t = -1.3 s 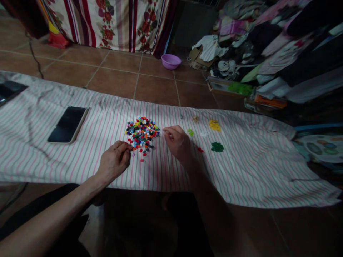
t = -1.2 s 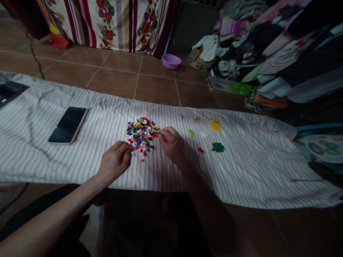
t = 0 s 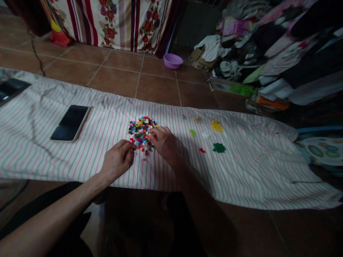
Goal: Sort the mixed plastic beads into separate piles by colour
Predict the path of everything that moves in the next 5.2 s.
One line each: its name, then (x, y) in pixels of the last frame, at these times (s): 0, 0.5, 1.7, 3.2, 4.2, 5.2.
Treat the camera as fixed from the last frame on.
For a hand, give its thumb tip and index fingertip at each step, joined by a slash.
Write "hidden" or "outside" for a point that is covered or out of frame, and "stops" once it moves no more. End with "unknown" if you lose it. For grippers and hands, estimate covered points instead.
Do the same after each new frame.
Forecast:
small white bead: (150, 134) (150, 134) (196, 128) (208, 135) hidden hidden
right hand: (151, 135)/(149, 136) (153, 133)/(151, 135) (198, 130)/(195, 127) (211, 138)/(207, 134) (221, 139)/(214, 133) (216, 145)/(213, 145)

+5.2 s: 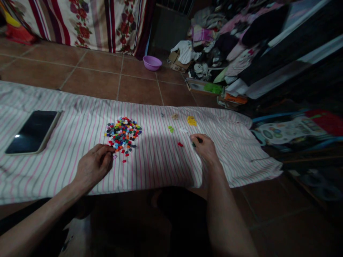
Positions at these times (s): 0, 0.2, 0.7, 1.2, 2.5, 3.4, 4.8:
right hand: (191, 138)/(190, 138) (189, 143)/(189, 138) (193, 139)/(191, 136) (195, 135)/(192, 134) (194, 140)/(192, 131) (194, 137)/(192, 129) (191, 133)/(193, 132)

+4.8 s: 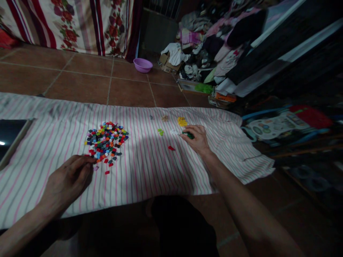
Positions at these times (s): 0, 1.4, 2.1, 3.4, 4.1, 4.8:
left hand: (91, 164)/(94, 163) (91, 165)/(94, 163) (91, 165)/(94, 163) (90, 164)/(94, 162) (84, 166)/(92, 164) (78, 166)/(86, 162)
right hand: (181, 135)/(183, 133) (185, 135)/(186, 134) (184, 127)/(181, 128) (178, 129)/(172, 128) (171, 145)/(168, 143) (112, 170)/(109, 169)

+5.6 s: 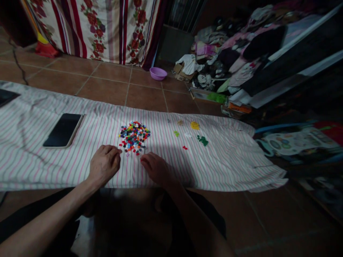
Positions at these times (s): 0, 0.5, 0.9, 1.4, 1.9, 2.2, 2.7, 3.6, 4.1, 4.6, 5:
small red bead: (141, 158) (179, 143) (187, 146) stops
small red bead: hidden hidden hidden hidden hidden hidden hidden hidden (137, 140) (148, 136) (163, 137)
right hand: (142, 161)/(140, 162) (181, 145)/(178, 143) (189, 146)/(187, 145) (188, 148)/(184, 146) (188, 147)/(184, 146) (187, 146)/(184, 144) (168, 140)/(164, 139) (139, 143)/(138, 144) (141, 142)/(137, 141) (152, 138)/(147, 137) (166, 139)/(161, 137)

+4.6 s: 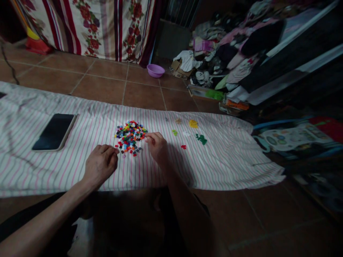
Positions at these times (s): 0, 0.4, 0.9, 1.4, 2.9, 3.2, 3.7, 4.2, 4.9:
small red bead: (145, 136) (161, 137) (183, 140) (186, 146) stops
left hand: (115, 153)/(118, 153) (115, 153)/(118, 153) (115, 153)/(118, 154) (115, 153)/(117, 154) (115, 153)/(118, 153) (113, 153)/(117, 153) (115, 162)/(117, 154) (127, 160)/(124, 146) (127, 153)/(128, 141)
right hand: (150, 138)/(145, 137) (164, 139)/(159, 137) (186, 141)/(184, 138) (190, 146)/(187, 145) (145, 144)/(140, 142) (140, 143)/(133, 141) stops

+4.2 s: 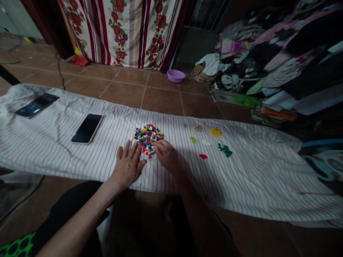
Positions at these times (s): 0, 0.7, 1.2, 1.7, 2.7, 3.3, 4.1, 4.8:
left hand: (142, 161)/(140, 147) (143, 154)/(144, 143) (142, 150)/(143, 142) (139, 149)/(142, 142) unknown

